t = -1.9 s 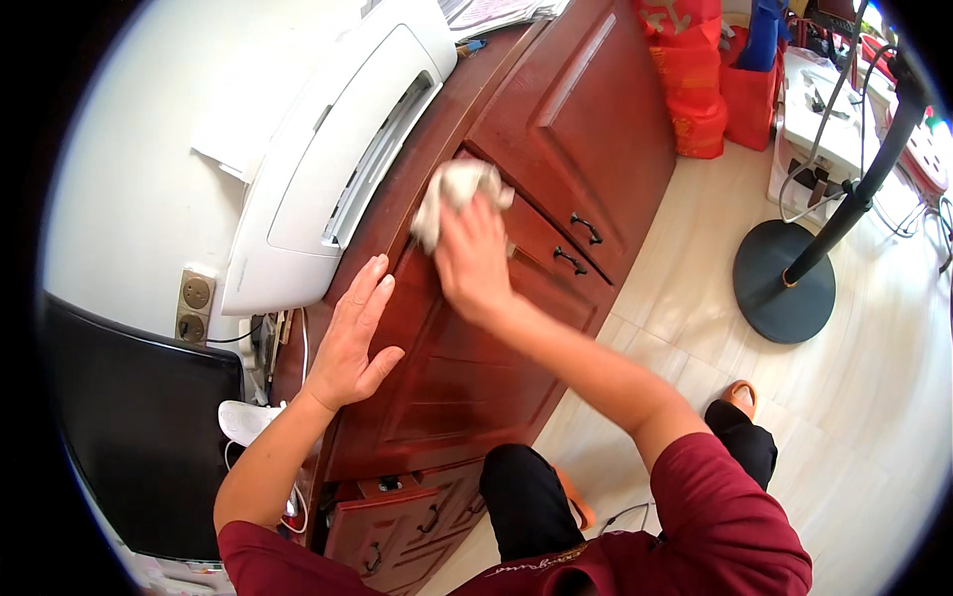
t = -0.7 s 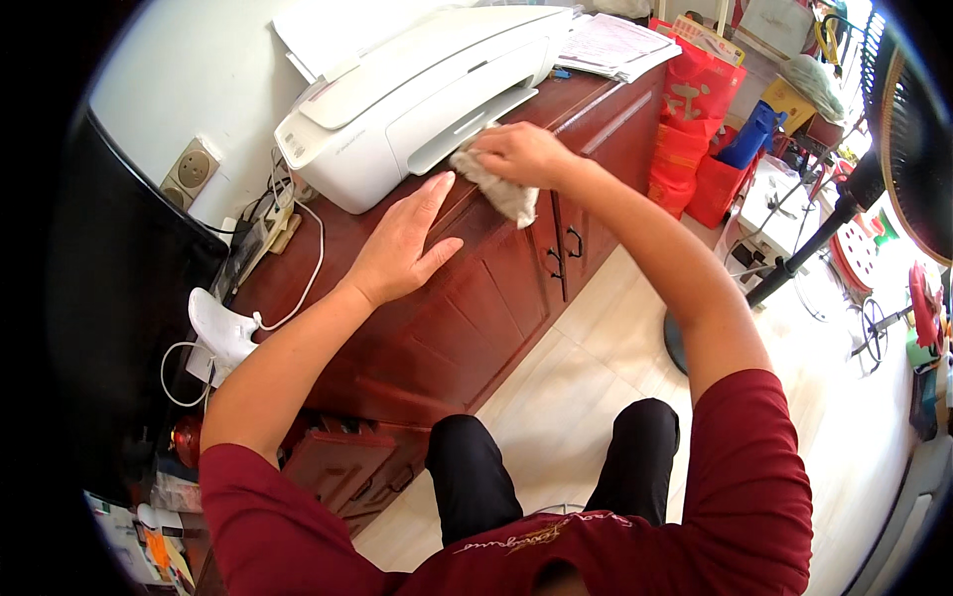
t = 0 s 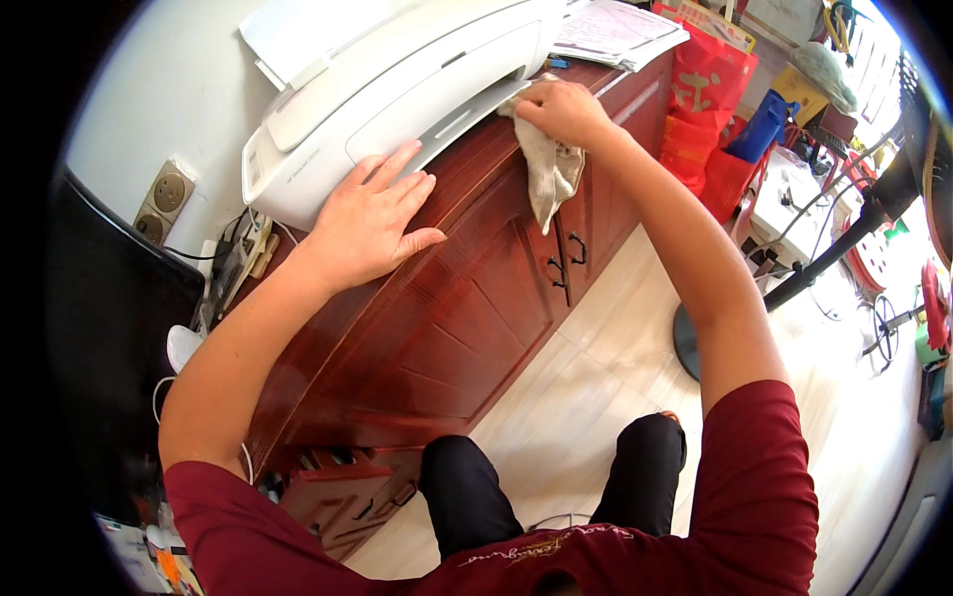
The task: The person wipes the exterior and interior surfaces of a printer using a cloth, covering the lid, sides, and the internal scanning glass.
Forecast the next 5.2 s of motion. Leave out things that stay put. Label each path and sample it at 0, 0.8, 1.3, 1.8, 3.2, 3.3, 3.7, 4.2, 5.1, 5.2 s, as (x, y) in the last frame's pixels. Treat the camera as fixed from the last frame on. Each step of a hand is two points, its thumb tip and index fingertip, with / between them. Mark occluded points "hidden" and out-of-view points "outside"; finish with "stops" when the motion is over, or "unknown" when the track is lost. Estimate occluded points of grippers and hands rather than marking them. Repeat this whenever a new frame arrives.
beige cleaning cloth: (546, 161) (563, 150) (572, 140) (431, 263) (387, 283) (364, 325) (512, 301) (374, 231) (410, 327) (356, 278)
left hand: (437, 235)/(424, 179) (501, 418)/(522, 360) (419, 414)/(423, 380) (431, 464)/(441, 430) (418, 533)/(413, 518) (413, 537)/(407, 523) (508, 488)/(515, 471) (474, 494)/(483, 486) (296, 524)/(301, 514) (276, 513)/(275, 500)
right hand: (521, 105)/(520, 106) (549, 83)/(546, 79) (548, 93)/(550, 82) (381, 255)/(375, 228) (343, 304)/(338, 277) (322, 330)/(313, 313) (529, 208)/(502, 209) (370, 267)/(395, 222) (387, 292)/(362, 287) (336, 258)/(322, 223)

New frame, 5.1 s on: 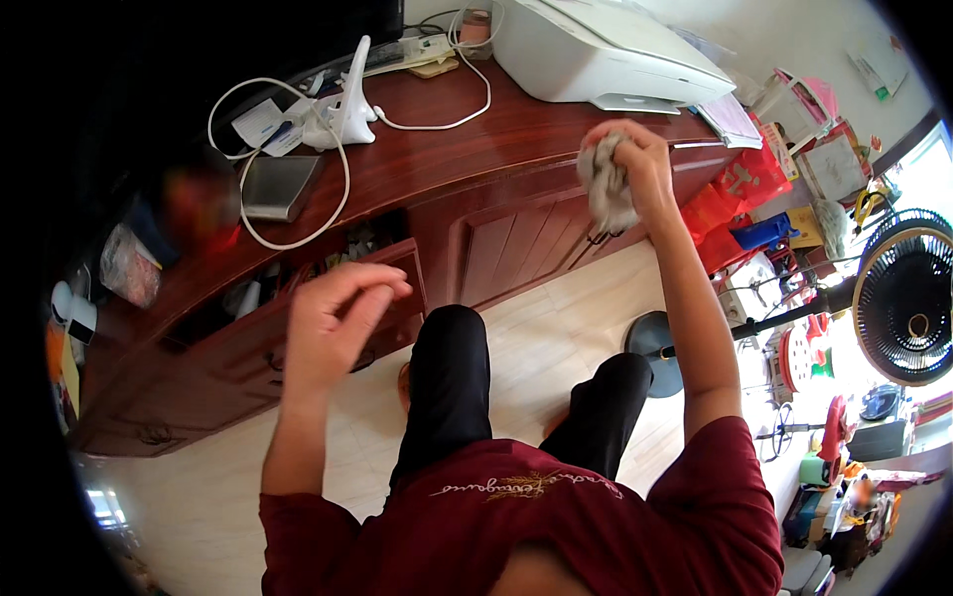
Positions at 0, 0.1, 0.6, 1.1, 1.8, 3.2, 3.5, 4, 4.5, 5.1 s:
beige cleaning cloth: (606, 182) (581, 134) (541, 118) (491, 116) (508, 136) (337, 131) (320, 144) (476, 119) (450, 77) (564, 208)
left hand: (381, 291)/(396, 282) (362, 268)/(372, 253) (381, 292)/(368, 259) (360, 299)/(359, 287) (372, 339)/(359, 322) (450, 238)/(449, 236) (467, 246)/(467, 243) (451, 184)/(449, 187) (439, 219)/(439, 223) (454, 185)/(475, 210)
right hand: (613, 155)/(591, 142) (587, 115)/(583, 91) (488, 118)/(488, 93) (501, 116)/(486, 94) (518, 167)/(500, 131) (354, 133)/(338, 135) (342, 153)/(329, 152) (467, 151)/(470, 121) (450, 99)/(446, 85) (620, 146)/(585, 140)

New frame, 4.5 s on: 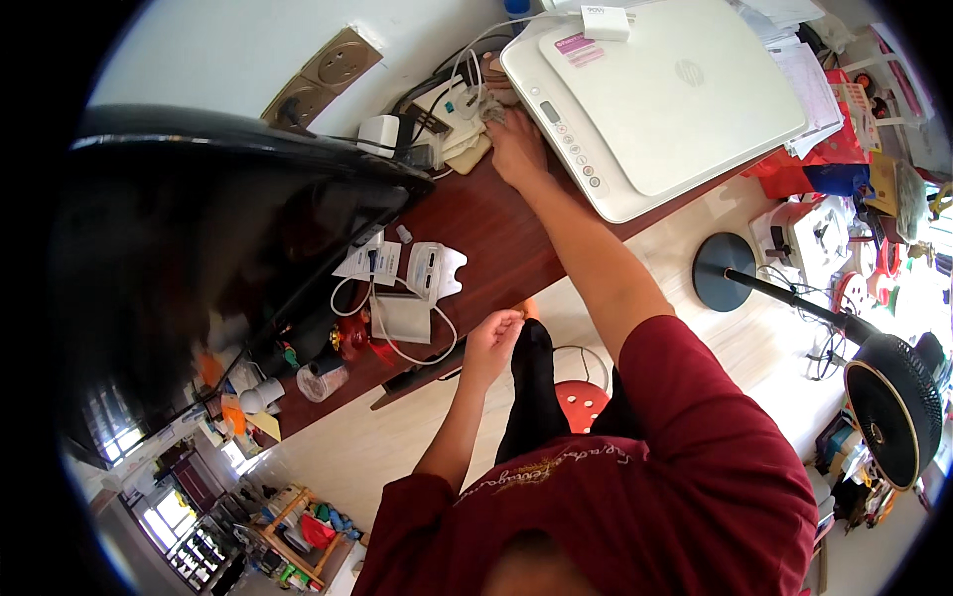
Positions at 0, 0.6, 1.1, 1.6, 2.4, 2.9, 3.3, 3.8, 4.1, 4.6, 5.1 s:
beige cleaning cloth: (493, 113) (593, 334) (747, 314) (748, 302) (750, 305) (757, 306) (771, 300) (772, 280) (767, 284) (780, 244) (697, 118)
left hand: (520, 323)/(521, 316) (525, 308)/(543, 300) (723, 309)/(721, 277) (727, 275)/(731, 245) (705, 269)/(699, 237) (713, 295)/(700, 239) (708, 308)/(713, 280) (705, 241)/(711, 244) (743, 267)/(742, 258) (765, 300)/(778, 272) (571, 66)/(570, 26)
right hand: (500, 143)/(491, 123) (635, 298)/(606, 303) (794, 289)/(753, 289) (815, 283)/(778, 260) (816, 297)/(772, 294) (799, 326)/(796, 295) (821, 316)/(821, 298) (834, 260)/(821, 247) (779, 340)/(763, 291) (813, 234)/(786, 211) (674, 174)/(655, 129)

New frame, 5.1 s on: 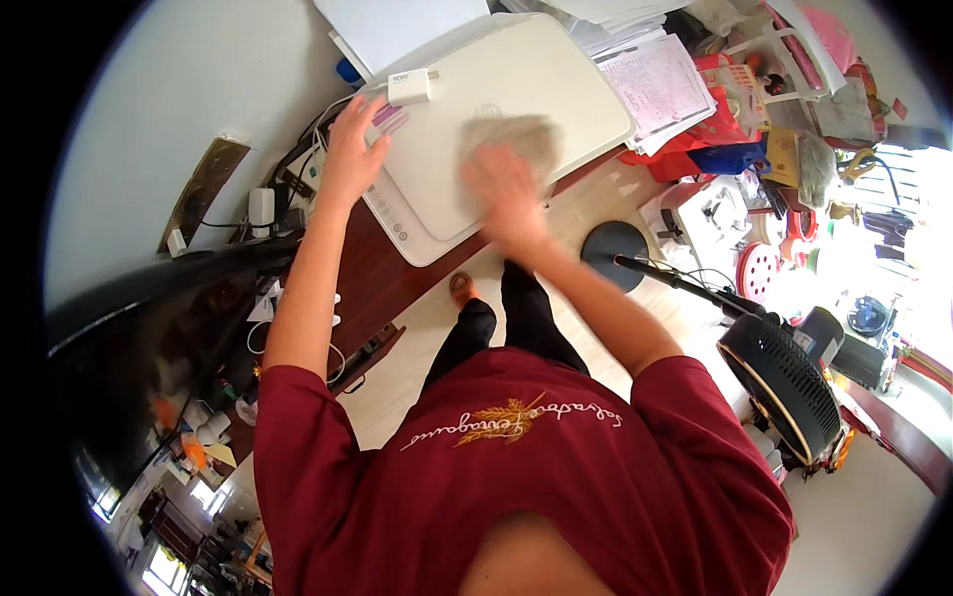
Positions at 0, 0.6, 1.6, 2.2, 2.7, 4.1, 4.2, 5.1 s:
beige cleaning cloth: (511, 149) (575, 97) (500, 61) (470, 166) (390, 137) (388, 168) (390, 170) (502, 57)
white charger with cable: (410, 86) (412, 91) (344, 281) (371, 258) (354, 264) (346, 270) stops
left hand: (383, 136)/(381, 99) (410, 108)/(404, 72) (361, 285)/(331, 274) (380, 270)/(360, 248) (355, 280)/(342, 251) (399, 261)/(408, 254) (397, 260)/(408, 254) (379, 239)/(401, 230)
right hand: (492, 204)/(468, 170) (546, 140)/(532, 100) (510, 104)/(487, 70) (498, 223)/(450, 197) (392, 193)/(364, 165) (399, 212)/(365, 186) (405, 216)/(368, 191) (482, 94)/(476, 60)

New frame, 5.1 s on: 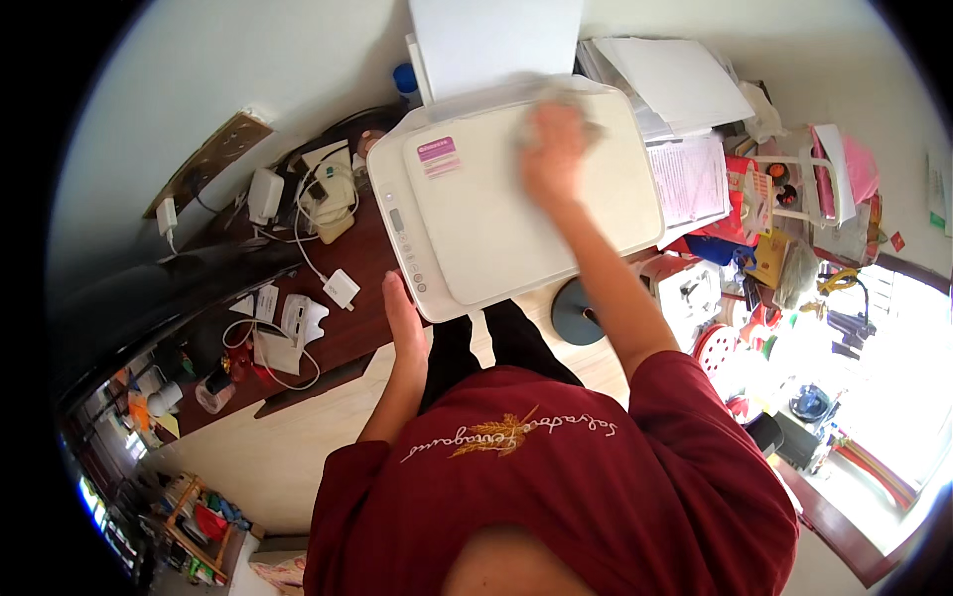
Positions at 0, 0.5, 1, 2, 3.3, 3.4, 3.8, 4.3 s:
beige cleaning cloth: (561, 122) (620, 110) (576, 92) (622, 206) (534, 227) (630, 201) (649, 218) (614, 106)
left hand: (387, 275)/(409, 267) (383, 275)/(398, 265) (375, 277)/(383, 267) (376, 281)/(386, 268) (377, 277)/(390, 263) (378, 276)/(389, 263) (385, 275)/(400, 268) (383, 277)/(398, 269)
right hand: (528, 153)/(534, 117) (592, 138)/(601, 107) (552, 122)/(558, 93) (604, 244)/(604, 201) (537, 279)/(523, 239) (599, 240)/(595, 203) (639, 244)/(645, 208) (616, 133)/(609, 104)

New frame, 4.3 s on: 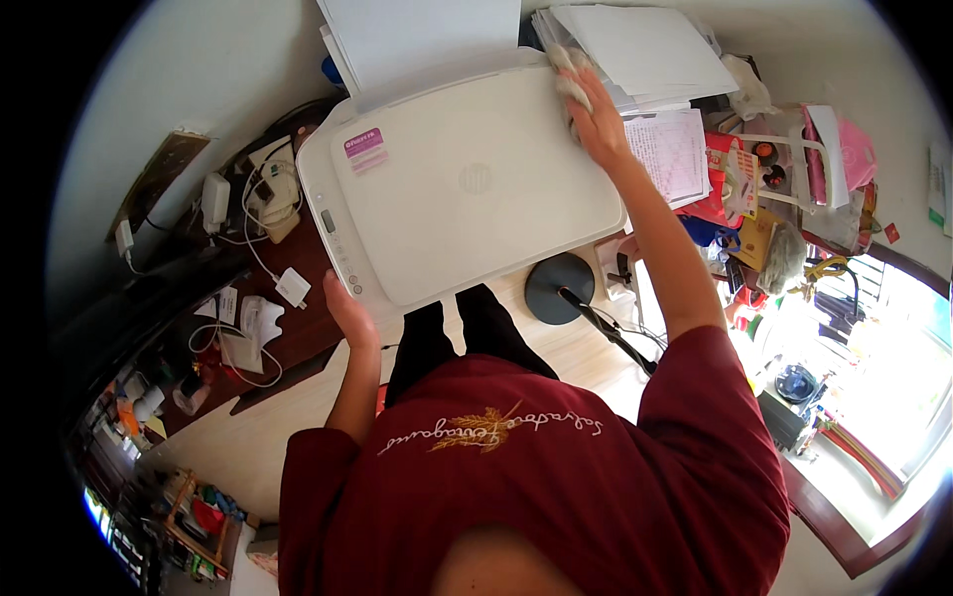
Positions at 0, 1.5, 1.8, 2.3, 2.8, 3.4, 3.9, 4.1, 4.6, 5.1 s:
beige cleaning cloth: (570, 80) (404, 283) (404, 284) (387, 295) (400, 302) (382, 279) (363, 214) (326, 171) (343, 229) (335, 133)
left hand: (329, 276)/(345, 266) (323, 306)/(346, 301) (300, 294)/(341, 273) (319, 299)/(353, 273) (355, 312)/(352, 310) (367, 304)/(354, 269) (370, 308)/(357, 284) (367, 314)/(354, 291) (391, 309)/(361, 270) (388, 312)/(358, 270)
right hand: (573, 110)/(564, 78) (418, 288)/(408, 260) (442, 228)/(391, 237) (414, 278)/(402, 259) (452, 280)/(429, 266) (405, 286)/(400, 235) (374, 231)/(360, 192) (354, 174)/(341, 160) (364, 209)/(344, 205) (362, 133)/(343, 126)

